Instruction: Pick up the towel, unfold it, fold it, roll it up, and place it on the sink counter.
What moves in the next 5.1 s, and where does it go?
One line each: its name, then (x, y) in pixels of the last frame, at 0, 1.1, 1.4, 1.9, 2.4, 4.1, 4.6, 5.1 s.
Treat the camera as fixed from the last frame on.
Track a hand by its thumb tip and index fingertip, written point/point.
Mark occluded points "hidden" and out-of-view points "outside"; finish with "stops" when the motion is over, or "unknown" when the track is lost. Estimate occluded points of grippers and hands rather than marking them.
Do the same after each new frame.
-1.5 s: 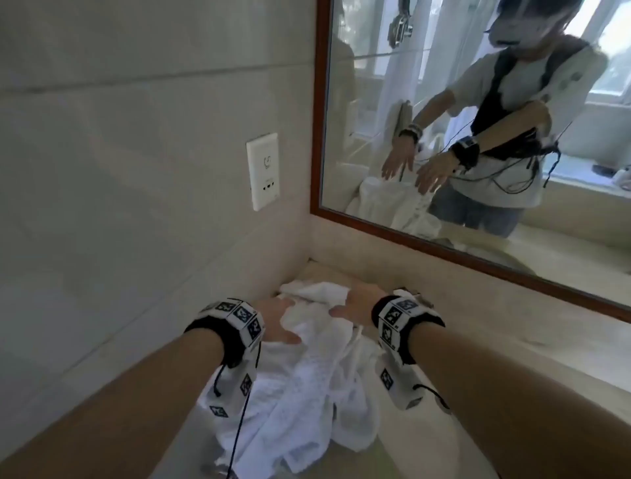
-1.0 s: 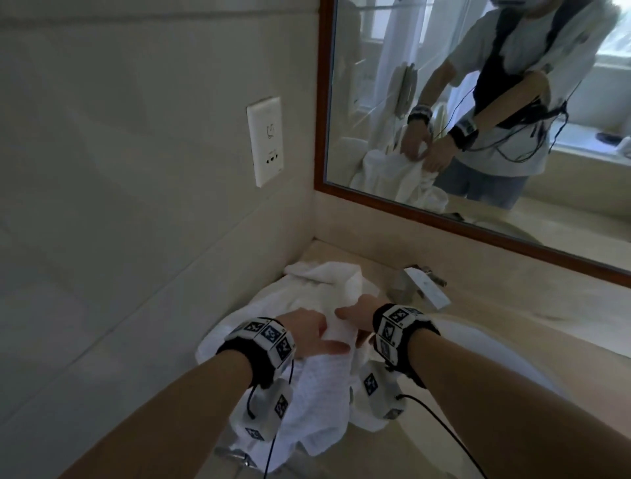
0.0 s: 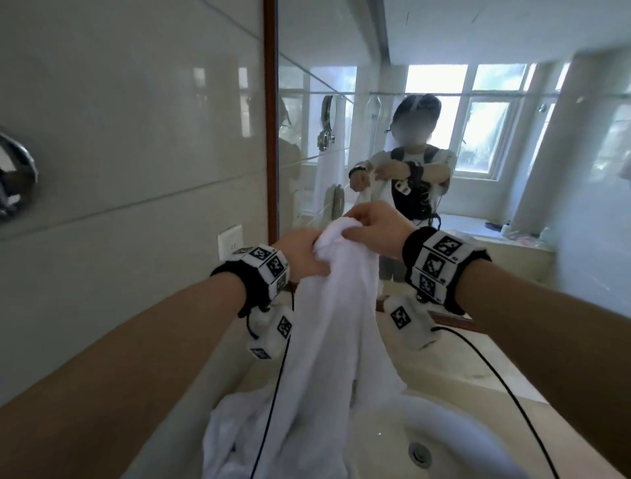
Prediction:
white waffle-textured towel with flower emblem: (330, 336) outside outside outside outside outside outside outside
left hand: (334, 268)/(327, 257) outside/(615, 218) outside outside/(628, 246) (578, 239)/(569, 243) unknown
right hand: (346, 230)/(341, 226) outside outside outside outside unknown

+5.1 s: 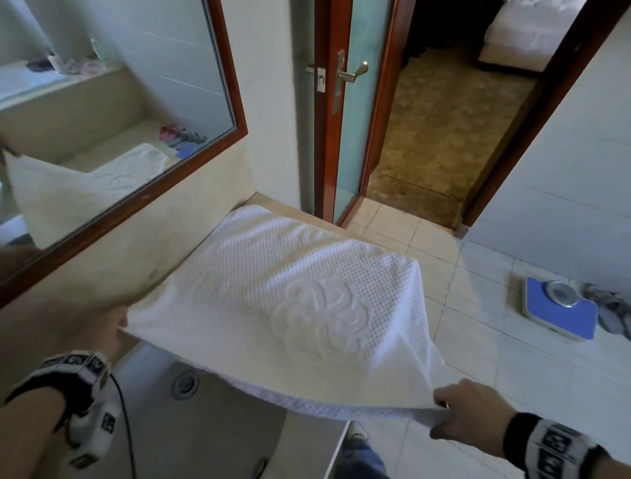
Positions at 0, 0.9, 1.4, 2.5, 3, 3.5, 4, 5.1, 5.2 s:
white waffle-textured towel with flower emblem: (301, 316) (347, 270) (339, 276) (356, 286) (378, 283) (385, 270) (383, 260) (358, 253) (351, 252)
left hand: (106, 343)/(112, 335) (248, 185)/(251, 186) (274, 228)/(267, 203) (452, 381)/(428, 350) (496, 354)/(436, 323) (467, 343)/(462, 337) (433, 310)/(441, 313) (441, 298)/(419, 304) (436, 296)/(407, 300)
right hand: (425, 434)/(454, 419) (465, 267)/(482, 283) (436, 275)/(441, 283) (455, 316)/(444, 306) (478, 325)/(459, 327) (467, 290)/(466, 292) (449, 286)/(450, 286) (438, 283)/(413, 281) (426, 278)/(419, 273)

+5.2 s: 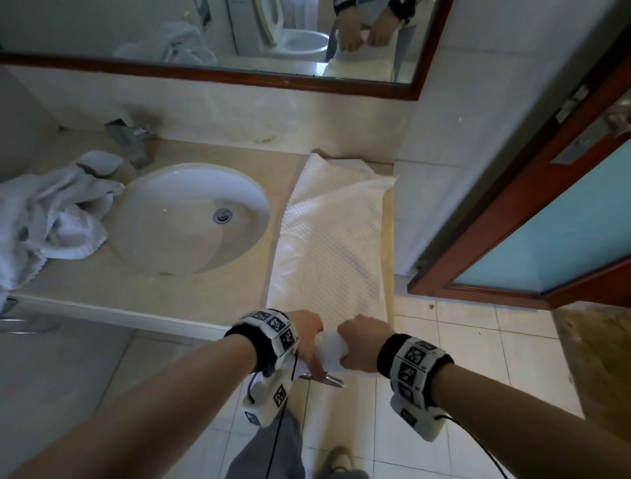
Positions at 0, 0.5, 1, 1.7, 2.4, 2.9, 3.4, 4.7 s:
white waffle-textured towel with flower emblem: (330, 259) (317, 254) (320, 250) (320, 250) (314, 260) (313, 268) (309, 270) (302, 278)
left hand: (324, 374)/(316, 346) (293, 369)/(290, 351) (309, 351)/(310, 331) (304, 337)/(306, 321) (303, 347)/(301, 329) (305, 348)/(315, 312) (299, 335)/(309, 306) (297, 319)/(306, 291)
right hand: (344, 358)/(350, 349) (322, 381)/(324, 337) (323, 349)/(327, 323) (319, 338)/(320, 319) (314, 343)/(316, 324) (320, 338)/(322, 319) (325, 337)/(322, 318) (312, 320)/(309, 282)

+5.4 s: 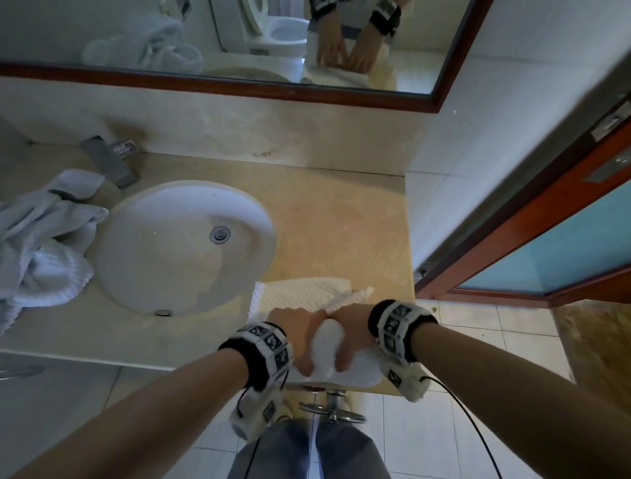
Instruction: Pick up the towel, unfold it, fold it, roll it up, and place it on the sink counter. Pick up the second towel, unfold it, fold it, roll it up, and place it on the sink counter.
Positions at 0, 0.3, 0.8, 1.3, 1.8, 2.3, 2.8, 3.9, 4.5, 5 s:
white waffle-textured towel with flower emblem: (323, 336) (322, 339) (323, 335) (319, 327) (311, 332) (158, 256) outside outside outside outside
plain white towel: (41, 239) (41, 239) (41, 239) (41, 239) (41, 239) (41, 239) (41, 239) (41, 239) (41, 239) outside
left hand: (323, 373)/(324, 333) (320, 383)/(319, 337) (317, 365)/(324, 308) (318, 351)/(320, 288) (292, 350)/(309, 294) (86, 301)/(104, 218) outside outside outside outside
right hand: (338, 363)/(339, 343) (336, 361)/(329, 329) (340, 349)/(332, 317) (346, 361)/(320, 295) (343, 351)/(317, 294) (175, 280)/(132, 213) outside (16, 146)/outside outside (28, 199)/(17, 184)

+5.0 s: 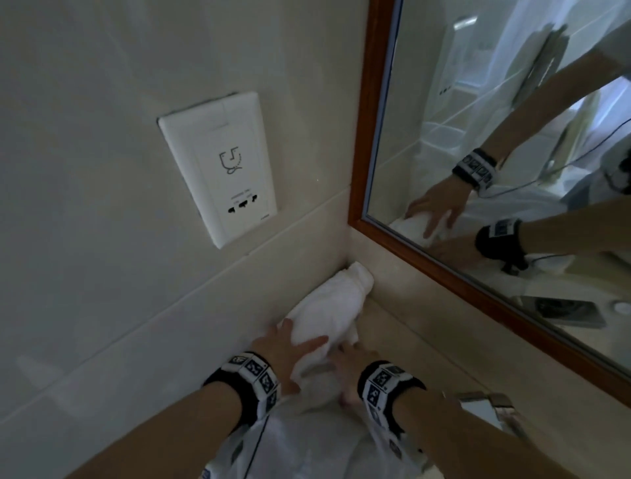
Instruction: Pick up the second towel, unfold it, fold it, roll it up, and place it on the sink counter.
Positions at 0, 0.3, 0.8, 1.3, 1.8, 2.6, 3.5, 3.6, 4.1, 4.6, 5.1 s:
white waffle-textured towel with flower emblem: (325, 314) (329, 322) (324, 326) (338, 336) stops
plain white towel: (315, 435) (306, 447) (306, 477) outside outside hidden hidden hidden hidden hidden hidden
left hand: (305, 385)/(330, 330) (301, 378)/(324, 334) (258, 417)/(284, 357) (261, 435)/(260, 392) (212, 439)/(224, 379) unknown
right hand: (339, 395)/(330, 351) (336, 421)/(331, 407) (343, 419)/(346, 402) (346, 391)/(352, 395) (337, 402)/(339, 400) unknown

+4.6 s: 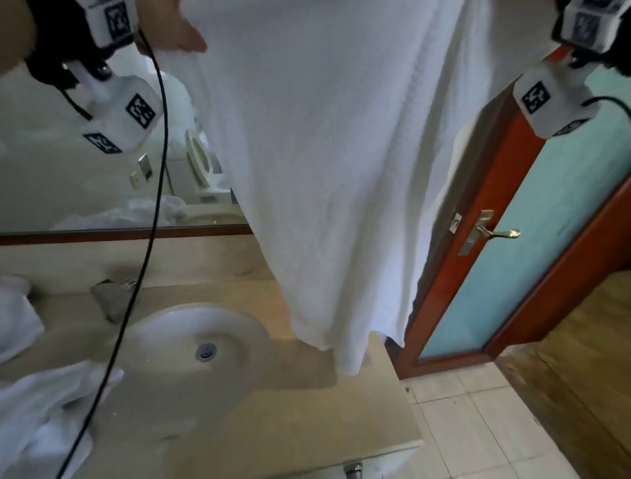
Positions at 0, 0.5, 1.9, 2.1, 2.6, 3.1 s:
plain white towel: hidden hidden (313, 119) (318, 194) (332, 350) (331, 422)

